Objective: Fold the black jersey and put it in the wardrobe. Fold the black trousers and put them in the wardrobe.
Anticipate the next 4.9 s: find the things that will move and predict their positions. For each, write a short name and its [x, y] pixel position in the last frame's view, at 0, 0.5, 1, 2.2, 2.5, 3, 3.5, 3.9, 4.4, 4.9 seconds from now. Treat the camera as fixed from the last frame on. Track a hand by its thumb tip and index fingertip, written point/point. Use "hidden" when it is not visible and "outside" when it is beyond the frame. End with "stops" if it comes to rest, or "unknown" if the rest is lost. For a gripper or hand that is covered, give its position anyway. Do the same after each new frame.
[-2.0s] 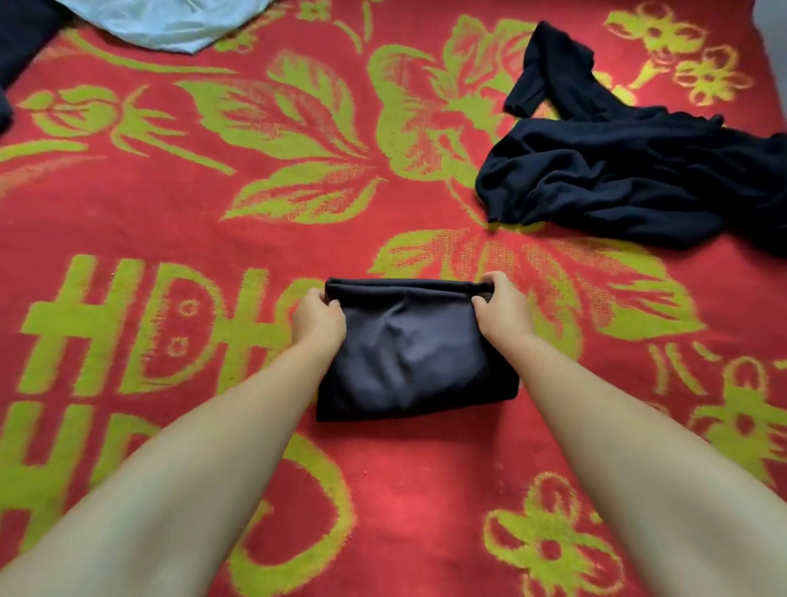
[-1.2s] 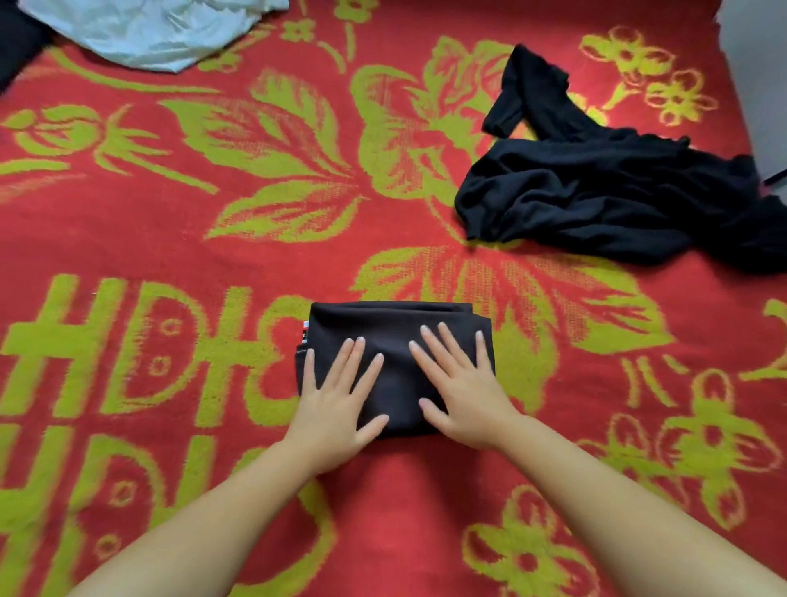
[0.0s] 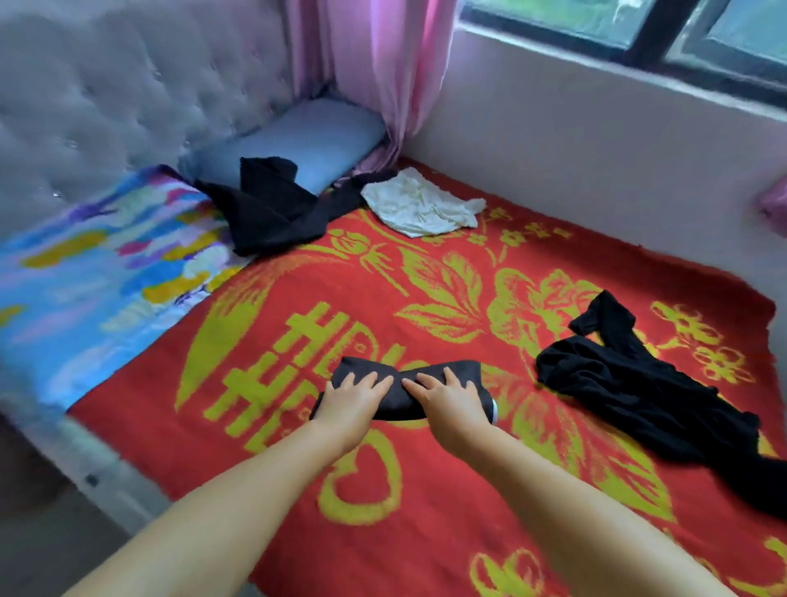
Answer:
black jersey with white trim: [403, 389] outside outside outside outside outside outside outside outside hidden
left hand: [350, 407]/[387, 368] outside outside outside outside outside unknown
right hand: [438, 410]/[405, 371] outside outside outside outside outside outside unknown

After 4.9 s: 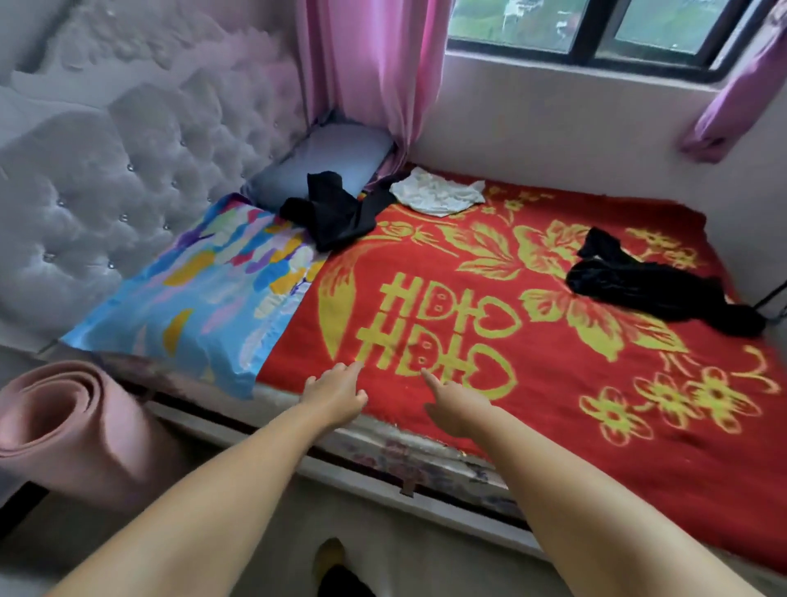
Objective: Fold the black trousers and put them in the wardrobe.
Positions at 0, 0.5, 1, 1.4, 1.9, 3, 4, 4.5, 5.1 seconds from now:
black trousers: [334, 213] [334, 213] [334, 213] [334, 213] [337, 214] [349, 290] [363, 183] [389, 103] outside
left hand: [363, 388]/[361, 363] [346, 295]/[349, 282] [299, 265]/[300, 260] [292, 260]/[279, 244] [290, 264]/[275, 253] [313, 289]/[303, 301] [341, 125]/[349, 124] [351, 70]/[346, 71] outside
right hand: [431, 401]/[424, 363] [399, 309]/[403, 289] [348, 261]/[349, 252] [323, 243]/[327, 236] [321, 231]/[327, 218] [361, 318]/[361, 325] [398, 167]/[399, 177] [416, 46]/[404, 52] outside

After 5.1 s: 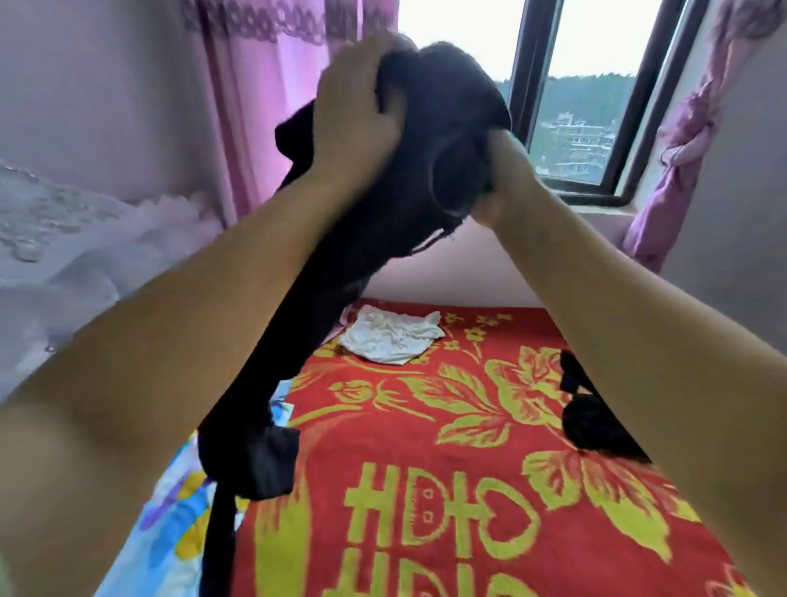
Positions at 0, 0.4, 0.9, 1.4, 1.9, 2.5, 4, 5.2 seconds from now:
black trousers: [369, 215] [531, 545] [475, 563] [551, 595] outside [605, 574] [513, 552] [493, 511]
left hand: [373, 74]/[390, 51] [538, 498]/[525, 466] outside outside [562, 526]/[551, 526] [584, 509]/[569, 490] [378, 553]/[381, 546] [361, 481]/[342, 489]
right hand: [453, 122]/[436, 121] [699, 581]/[699, 583] outside [687, 595]/outside [628, 518]/[638, 518] [656, 530]/[656, 508] [480, 506]/[469, 494] [500, 470]/[503, 471]

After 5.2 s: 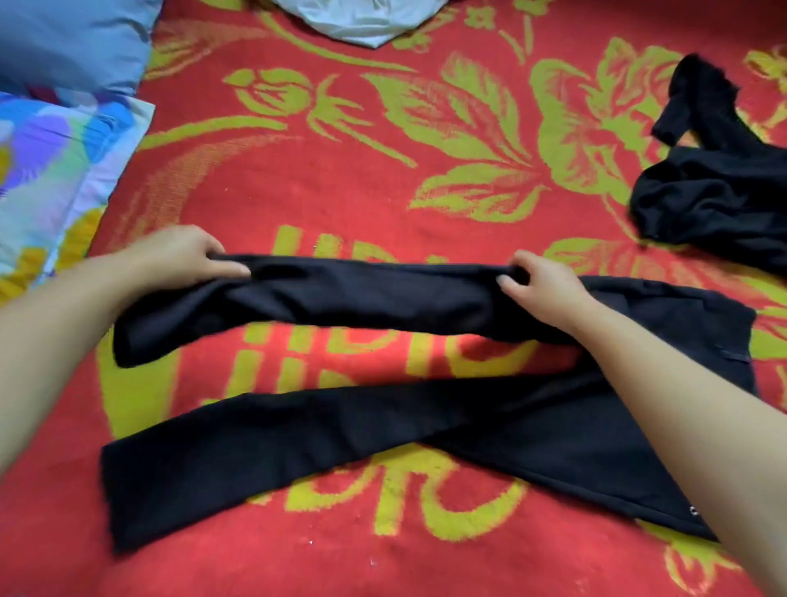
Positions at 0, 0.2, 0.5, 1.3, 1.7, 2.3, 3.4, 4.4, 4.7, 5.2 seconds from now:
black trousers: [473, 332] [482, 323] [471, 314] [435, 287] [444, 316] [471, 386] [457, 356] [471, 314] stops
left hand: [247, 269]/[211, 280] [236, 264]/[215, 227] [265, 298]/[214, 269] [134, 207]/[143, 221] [154, 285]/[150, 284] [216, 405]/[204, 392] [148, 338]/[126, 347] [142, 238]/[153, 247] [276, 306]/[254, 286] [445, 366]/[465, 319]
right hand: [505, 274]/[510, 274] [464, 285]/[467, 248] [498, 348]/[492, 299] [447, 306]/[444, 261] [423, 329]/[419, 323] [416, 427]/[403, 406] [414, 444]/[390, 393] [473, 284]/[469, 264] [416, 334]/[414, 298] [614, 481]/[643, 425]

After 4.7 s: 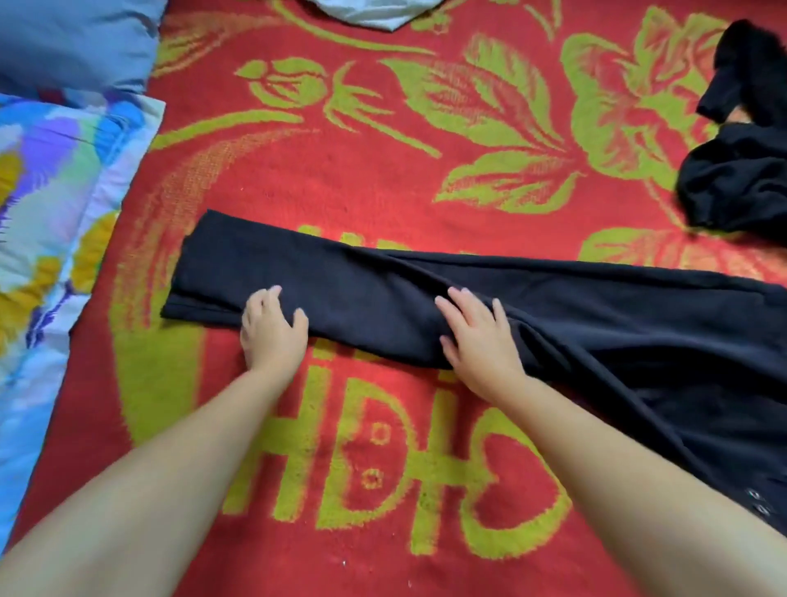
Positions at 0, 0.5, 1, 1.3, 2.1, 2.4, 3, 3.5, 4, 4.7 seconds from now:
black trousers: [504, 318] [504, 318] [612, 341] [582, 309] [584, 369] [636, 379] [576, 363] [521, 342] [525, 345] [681, 385]
left hand: [298, 309]/[275, 289] [483, 371]/[504, 319] [600, 353]/[602, 358] [605, 249]/[582, 215] [573, 441]/[596, 416] [551, 335]/[557, 314] [426, 276]/[400, 251] [278, 277]/[270, 286] [289, 284]/[283, 275] [476, 361]/[464, 319]
right hand: [448, 336]/[445, 297] [673, 494]/[704, 433] outside outside outside [746, 354]/[736, 323] [570, 331]/[572, 289] [455, 341]/[460, 299] [391, 346]/[387, 311] [548, 368]/[573, 320]

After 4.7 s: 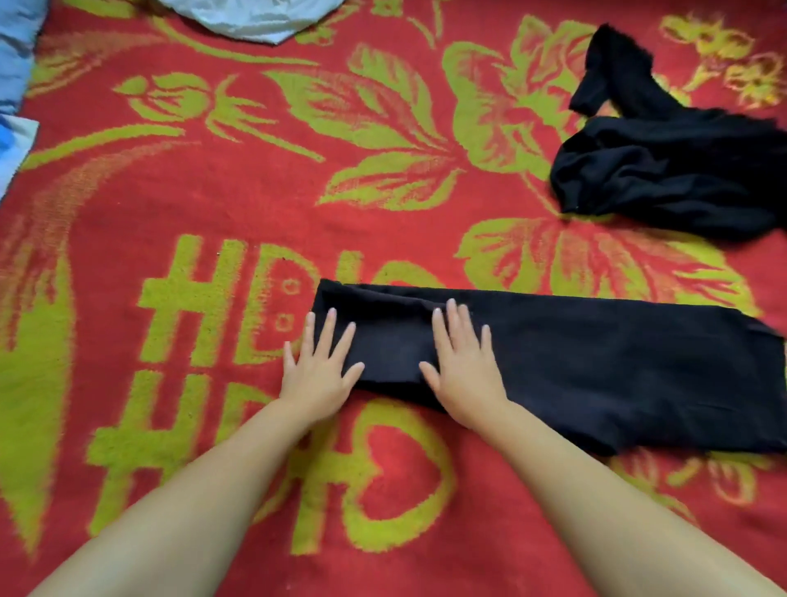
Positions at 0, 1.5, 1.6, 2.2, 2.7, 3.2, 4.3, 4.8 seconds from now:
black trousers: [541, 363] [686, 377] [761, 383] [753, 388] [753, 388] [763, 369] hidden hidden
left hand: [360, 358]/[350, 317] [548, 343]/[551, 329] [641, 345]/[624, 316] [716, 412]/[703, 359] [691, 476]/[732, 419] [670, 403]/[730, 361] unknown
right hand: [426, 359]/[448, 310] [610, 357]/[604, 330] [663, 331]/[634, 303] [731, 382]/[753, 345] [778, 509]/[741, 427] [771, 409]/[751, 360] unknown

